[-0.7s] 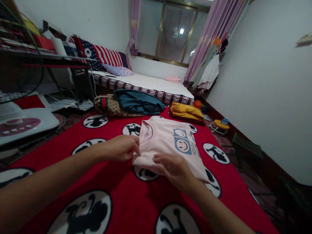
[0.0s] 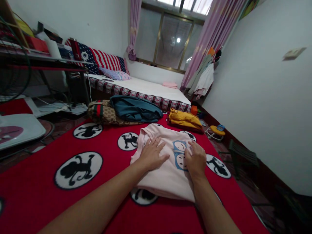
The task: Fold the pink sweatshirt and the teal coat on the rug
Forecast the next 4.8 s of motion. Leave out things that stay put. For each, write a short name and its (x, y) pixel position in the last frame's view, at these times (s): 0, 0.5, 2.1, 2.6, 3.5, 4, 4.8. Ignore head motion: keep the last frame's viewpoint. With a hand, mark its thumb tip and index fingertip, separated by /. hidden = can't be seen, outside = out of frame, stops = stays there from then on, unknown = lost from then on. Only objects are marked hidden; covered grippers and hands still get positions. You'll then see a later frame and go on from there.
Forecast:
pink sweatshirt: (167, 161) (166, 157) hidden (185, 110) stops
teal coat: (136, 109) (136, 109) (136, 109) (136, 109) (136, 109) (139, 109) (149, 164)
left hand: (168, 154)/(165, 142) (156, 143)/(152, 132) (145, 136)/(146, 133) (146, 138)/(149, 139) (146, 138)/(149, 138) (137, 114)/(133, 104) (166, 194)/(174, 180)
right hand: (186, 149)/(187, 143) (187, 153)/(192, 153) unknown

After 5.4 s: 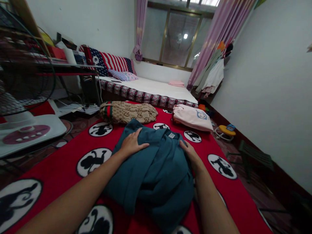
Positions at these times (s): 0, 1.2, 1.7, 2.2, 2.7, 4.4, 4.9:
teal coat: (152, 172) (153, 175) (193, 137) (168, 137) (151, 136) (149, 137) (153, 145)
left hand: (149, 144)/(142, 129) (163, 163)/(163, 127) (190, 147)/(189, 115) (144, 121)/(140, 116) (142, 130)/(140, 122) (107, 106)/(102, 99) (146, 132)/(144, 122)
right hand: (179, 141)/(180, 138) (166, 142)/(165, 133) unknown

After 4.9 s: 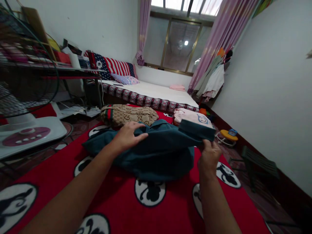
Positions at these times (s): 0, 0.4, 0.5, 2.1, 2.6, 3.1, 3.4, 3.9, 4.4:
teal coat: (154, 150) (158, 154) (155, 160) (155, 168) (156, 168) (157, 170) (155, 172) (154, 168) (160, 177)
left hand: (146, 136)/(145, 126) (158, 187)/(161, 186) (159, 215)/(162, 208) (142, 144)/(137, 133) (143, 143)/(137, 134) (143, 141)/(139, 131) (143, 137)/(144, 136) (152, 148)/(151, 150) (154, 152)/(155, 153)
right hand: (202, 137)/(200, 137) (245, 144)/(255, 140) (236, 139)/(247, 133) (221, 137)/(230, 133) (174, 142)/(174, 144) (212, 146)/(214, 141) (197, 172)/(195, 166) (210, 177)/(200, 167) outside

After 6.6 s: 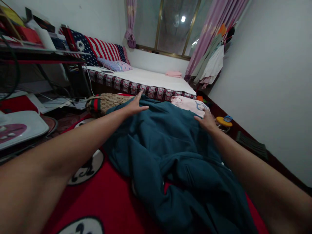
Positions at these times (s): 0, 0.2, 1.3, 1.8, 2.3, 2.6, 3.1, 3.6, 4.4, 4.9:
teal coat: (168, 153) (169, 157) (155, 152) (152, 154) (153, 161) (156, 160) (152, 172) (156, 167) (157, 168) (158, 165)
left hand: (149, 107)/(143, 93) (149, 127)/(150, 116) (109, 170)/(121, 166) unknown
right hand: (195, 117)/(199, 109) (186, 132)/(186, 127) (185, 188)/(176, 179) (232, 198)/(223, 193) (221, 181)/(224, 166) (209, 181)/(205, 163) (225, 194)/(214, 180) (212, 140)/(220, 135) (191, 132)/(188, 130) (184, 131)/(187, 125)

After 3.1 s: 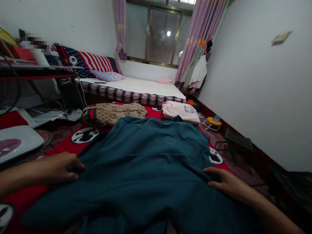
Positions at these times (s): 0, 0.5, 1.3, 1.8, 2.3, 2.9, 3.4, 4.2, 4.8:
teal coat: (149, 172) (152, 168) (153, 168) (154, 166) (158, 172) (158, 171) (161, 167) (154, 169) hidden
left hand: (77, 173)/(82, 168) (122, 121)/(124, 116) (152, 132)/(152, 130) (151, 130)/(150, 124) (148, 134)/(147, 127) (148, 134)/(147, 127) (149, 132)/(150, 124) (151, 136)/(150, 128) unknown
right hand: (211, 181)/(202, 171) (200, 138)/(206, 133) (181, 132)/(178, 130) (175, 132)/(178, 126) (210, 143)/(214, 146) (212, 155)/(210, 152) (201, 136)/(205, 135) (177, 140)/(177, 134) (176, 140)/(179, 135)

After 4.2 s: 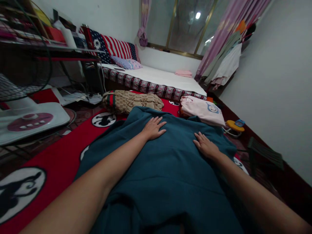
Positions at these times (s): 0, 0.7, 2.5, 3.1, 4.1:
teal coat: (166, 166) hidden hidden (165, 158) (166, 155)

